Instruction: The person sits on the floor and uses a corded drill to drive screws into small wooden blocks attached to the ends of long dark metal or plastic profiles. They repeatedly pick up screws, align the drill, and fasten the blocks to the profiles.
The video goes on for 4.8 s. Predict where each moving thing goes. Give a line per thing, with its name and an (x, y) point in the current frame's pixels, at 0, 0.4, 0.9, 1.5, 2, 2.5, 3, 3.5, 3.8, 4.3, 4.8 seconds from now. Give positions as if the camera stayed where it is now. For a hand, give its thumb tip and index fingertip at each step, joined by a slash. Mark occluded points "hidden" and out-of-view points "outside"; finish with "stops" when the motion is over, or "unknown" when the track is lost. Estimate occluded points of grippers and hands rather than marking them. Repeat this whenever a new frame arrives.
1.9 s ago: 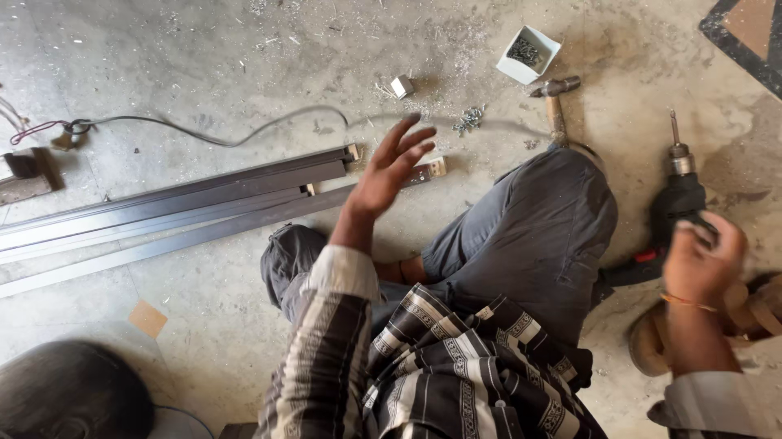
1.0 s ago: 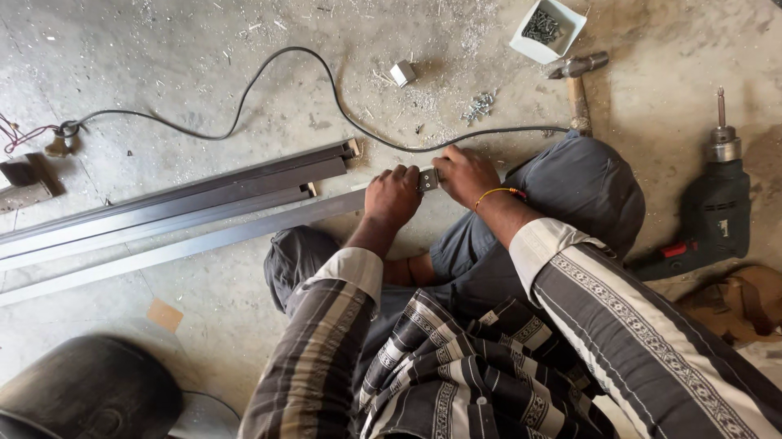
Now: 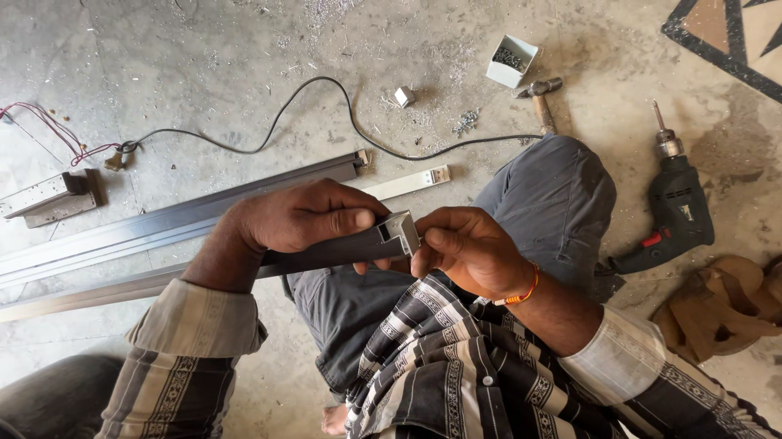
long dark metal profile: (202, 271) (191, 293) (190, 292) (164, 267) outside (261, 211) (216, 242) (253, 243) (296, 230) (255, 228) (265, 232)
left hand: (369, 219)/(397, 232) (385, 231)/(411, 248) (289, 220)/(256, 207) (93, 282)/(72, 254) outside (292, 195)/(283, 159) (291, 205)/(290, 182) (237, 240)/(240, 232) (273, 237)/(268, 225) (303, 212)/(301, 198) (325, 225)/(321, 205)
right hand: (437, 234)/(414, 234) (439, 249)/(424, 249) (470, 232)/(462, 210) (513, 187)/(504, 187) (365, 207)/(343, 189) outside (591, 68)/(557, 78) (578, 96)/(558, 105) (477, 169)/(466, 172) (452, 222)/(449, 219) (409, 98)/(395, 78)

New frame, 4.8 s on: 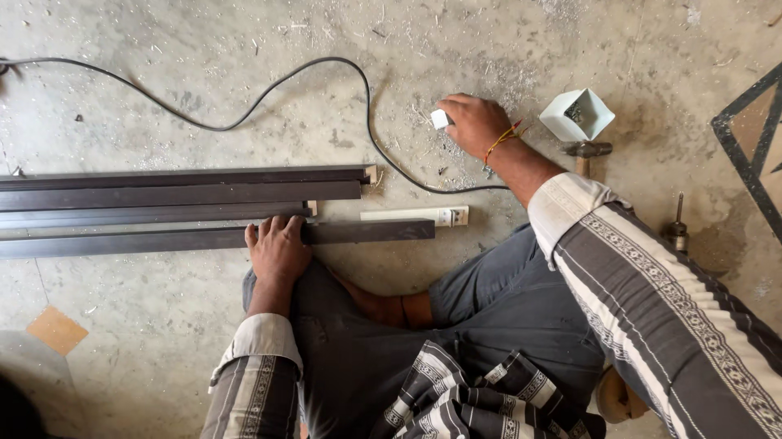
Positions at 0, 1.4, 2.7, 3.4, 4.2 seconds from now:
long dark metal profile: (217, 238) (231, 234) (235, 235) (237, 232) (247, 233)
small silver corner block: (447, 118) (443, 219) stops
left hand: (303, 245)/(299, 218) (292, 236)/(294, 212) (304, 228)/(304, 216) (304, 226)/(306, 209) (376, 238)/(376, 207)
right hand: (443, 126)/(434, 97) (453, 230)/(451, 211) (448, 229)/(448, 211) (448, 229)/(447, 211) (450, 218)/(449, 208)

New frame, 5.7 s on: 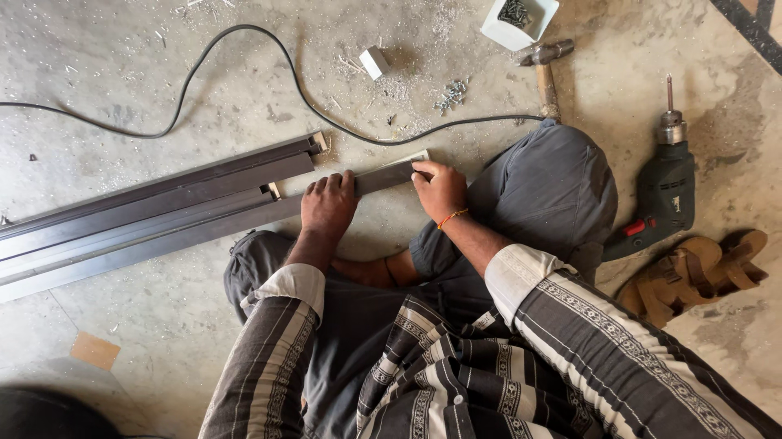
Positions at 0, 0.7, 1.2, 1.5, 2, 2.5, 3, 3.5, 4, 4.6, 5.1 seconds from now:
left hand: (357, 198)/(346, 175) (358, 194)/(345, 171) (345, 189)/(345, 177) (345, 187)/(346, 174) (346, 189)/(346, 179) (344, 189)/(347, 178) (345, 189)/(348, 174) (351, 194)/(351, 172) (396, 262)/(377, 214) (421, 258)/(409, 234) (402, 171)/(420, 170)
right hand: (411, 170)/(412, 159) (412, 170)/(414, 165) (412, 171)/(414, 167) (412, 171)/(411, 157) (410, 170)/(409, 155) (411, 170)/(409, 155) (410, 169)/(408, 154) (431, 135)/(427, 121) (447, 90)/(442, 82) (454, 77)/(455, 72) (447, 170)/(444, 156)

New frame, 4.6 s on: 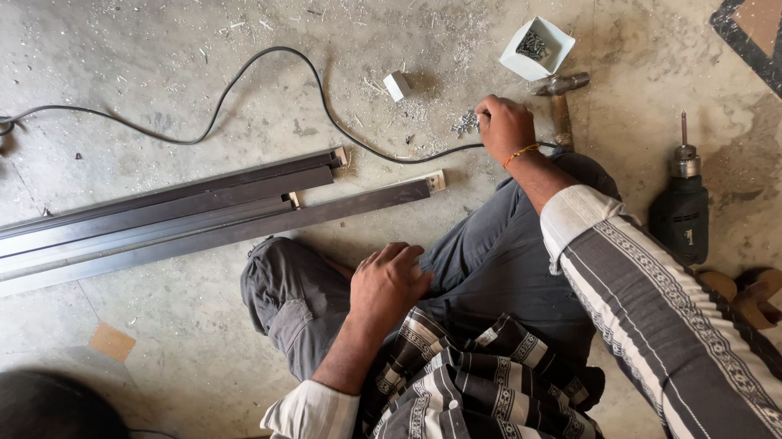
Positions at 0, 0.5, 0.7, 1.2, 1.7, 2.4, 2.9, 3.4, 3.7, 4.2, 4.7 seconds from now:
corded electric drill: (679, 217) (679, 217) (679, 217) (697, 238) outside (605, 437) (605, 424) (580, 400) (590, 384) (606, 338) (564, 282)
long dark metal profile: (217, 235) (217, 235) (217, 235) (217, 235) (217, 235) (217, 235) (217, 235) (217, 235) (217, 235) (239, 234) (256, 230)
small screw: hidden hidden hidden hidden hidden (395, 250) (399, 248) (406, 238) (423, 214) (453, 192) (444, 196)
left hand: (430, 276)/(419, 251) (417, 190)/(434, 190) (424, 215)/(429, 208) (385, 250)/(387, 242) (370, 220)/(366, 205) (384, 242)/(385, 236) (386, 242)/(389, 235) (394, 233)/(396, 220) (381, 222)/(416, 206) (393, 222)/(378, 178) (404, 211)/(387, 180)
right hand: (472, 105)/(472, 101) (459, 193)/(458, 179) (643, 198)/(655, 188) (713, 239)/(660, 248) outside outside/(654, 365) outside/(649, 356) (605, 425)/(621, 341) (612, 415)/(632, 335) (652, 399)/(664, 313) (626, 357)/(634, 258)

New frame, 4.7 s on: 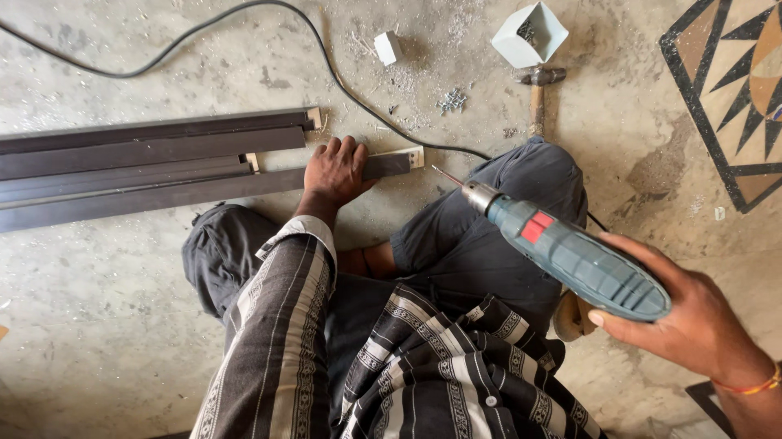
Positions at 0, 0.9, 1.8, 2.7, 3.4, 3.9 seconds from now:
corded electric drill: (566, 252) (505, 215) (486, 215) (472, 215) (468, 209) (564, 235)
long dark metal profile: (205, 190) (222, 195) (224, 198) (230, 201) (214, 196) (198, 197)
small screw: (435, 168) (396, 159) hidden hidden hidden hidden
left hand: (376, 184)/(359, 149) (375, 180)/(364, 159) (372, 173)/(366, 161) (370, 170)/(369, 162) (369, 175)/(365, 160) (426, 160)/(407, 134)
right hand: (597, 321)/(607, 236) (532, 268)/(531, 187) (533, 269)/(503, 176) (539, 273)/(465, 185) (518, 255)/(458, 176) (566, 289)/(608, 237)

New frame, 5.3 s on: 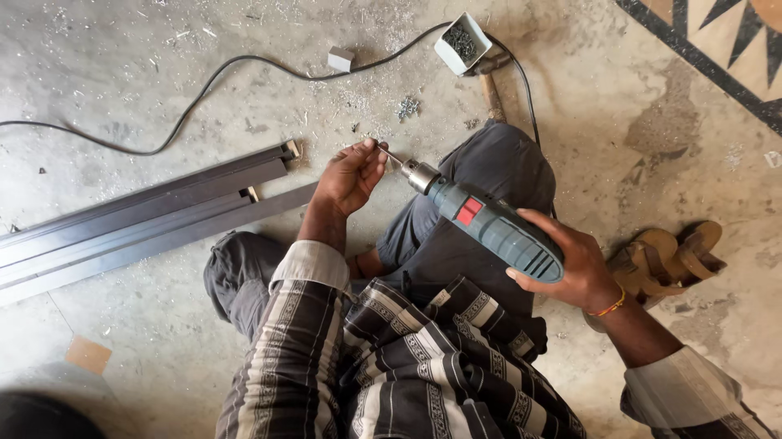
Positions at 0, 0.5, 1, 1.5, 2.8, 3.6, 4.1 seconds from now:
corded electric drill: (486, 223) (494, 254) (477, 257) (458, 235) (428, 227) (408, 214) (384, 221)
long dark metal profile: (183, 233) (183, 233) (183, 233) (208, 227) (222, 226) (225, 224) (236, 219)
small screw: (376, 145) (362, 160) (352, 153) (349, 177) (341, 184) (330, 184) (322, 172)
left hand: (364, 141)/(374, 143) (351, 146)/(363, 158) (346, 150)/(372, 156) (324, 185)/(323, 173) (325, 193)/(321, 178) (336, 192)/(326, 180) (333, 195)/(329, 187)
right hand: (512, 274)/(522, 209) (522, 307)/(533, 239) (501, 312)/(517, 247) (487, 286)/(487, 215) (460, 271)/(447, 203) (429, 259)/(426, 186) (411, 266)/(387, 193)

